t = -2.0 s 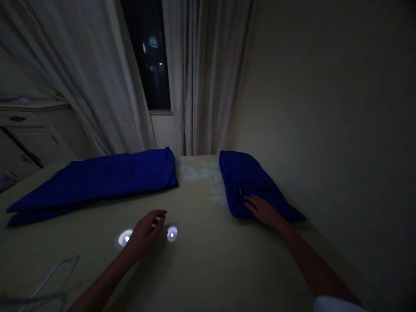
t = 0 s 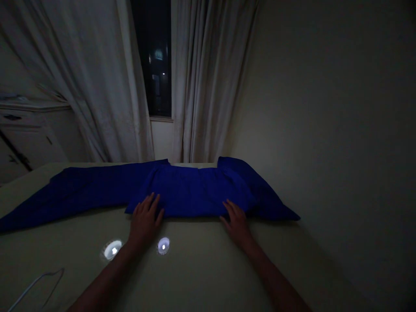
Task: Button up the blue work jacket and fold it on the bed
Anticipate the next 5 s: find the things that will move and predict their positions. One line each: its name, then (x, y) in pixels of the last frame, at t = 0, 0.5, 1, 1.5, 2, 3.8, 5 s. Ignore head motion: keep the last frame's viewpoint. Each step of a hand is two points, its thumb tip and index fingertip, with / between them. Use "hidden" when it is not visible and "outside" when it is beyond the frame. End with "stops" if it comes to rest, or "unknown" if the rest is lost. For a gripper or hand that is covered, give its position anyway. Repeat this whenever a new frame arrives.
blue work jacket with green stripes: (190, 192) (190, 193) (191, 193) (191, 193) (191, 193) (199, 218) (196, 240)
left hand: (160, 205)/(157, 192) (163, 211)/(160, 202) (163, 210)/(160, 202) (162, 212)/(159, 204) (162, 211)/(159, 204) (118, 195)/(135, 204) outside/(201, 275)
right hand: (223, 212)/(223, 200) (218, 221)/(217, 208) (218, 220)/(219, 207) (218, 221)/(218, 208) (219, 222)/(218, 209) (288, 256)/(280, 241) (232, 184)/(239, 181)

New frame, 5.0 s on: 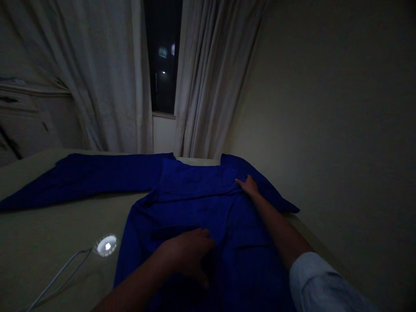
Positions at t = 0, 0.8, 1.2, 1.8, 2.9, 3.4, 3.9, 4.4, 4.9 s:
blue work jacket with green stripes: (205, 227) (200, 227) (199, 226) (206, 237) hidden (202, 235) (201, 226) (203, 224) (203, 231)
left hand: (207, 295)/(215, 254) (206, 288)/(209, 254) (209, 286)/(209, 253) (182, 241)/(184, 219) unknown
right hand: (237, 178)/(243, 176) (175, 184)/(181, 171) (194, 172)/(193, 173) (281, 199)/(282, 198) (257, 227)/(254, 218) (256, 226)/(253, 218) (257, 226)/(255, 219) (257, 226)/(256, 220) (254, 220)/(255, 218)

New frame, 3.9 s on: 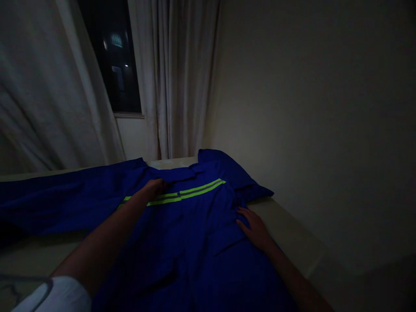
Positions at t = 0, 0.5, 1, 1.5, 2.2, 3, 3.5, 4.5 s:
blue work jacket with green stripes: (182, 232) (183, 230) (184, 239) (185, 245) (186, 241) (186, 246) stops
left hand: (165, 172)/(165, 177) (176, 182)/(177, 179) (180, 196)/(181, 198) (178, 216)/(182, 212) (182, 211)/(183, 213) (181, 216)/(184, 214) (179, 212)/(183, 212) (180, 213)/(183, 210)
right hand: (237, 220)/(235, 213) (237, 220)/(236, 213) (232, 216)/(234, 213) (192, 218)/(191, 207) (195, 204)/(193, 209) (188, 216)/(190, 211) (191, 207)/(188, 207) (187, 212)/(186, 210)

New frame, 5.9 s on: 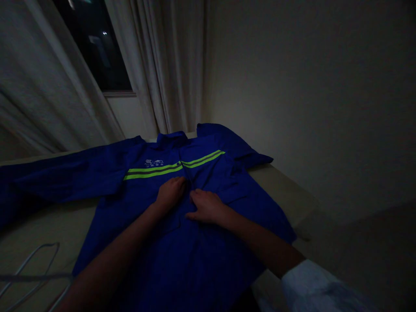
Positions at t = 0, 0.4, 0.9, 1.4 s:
left hand: (184, 184)/(184, 188) (191, 202)/(194, 199) (189, 203)/(193, 200) (188, 205)/(193, 205)
right hand: (187, 215)/(191, 204) (196, 205)/(194, 200) (195, 204)/(195, 205) (191, 203)/(196, 205)

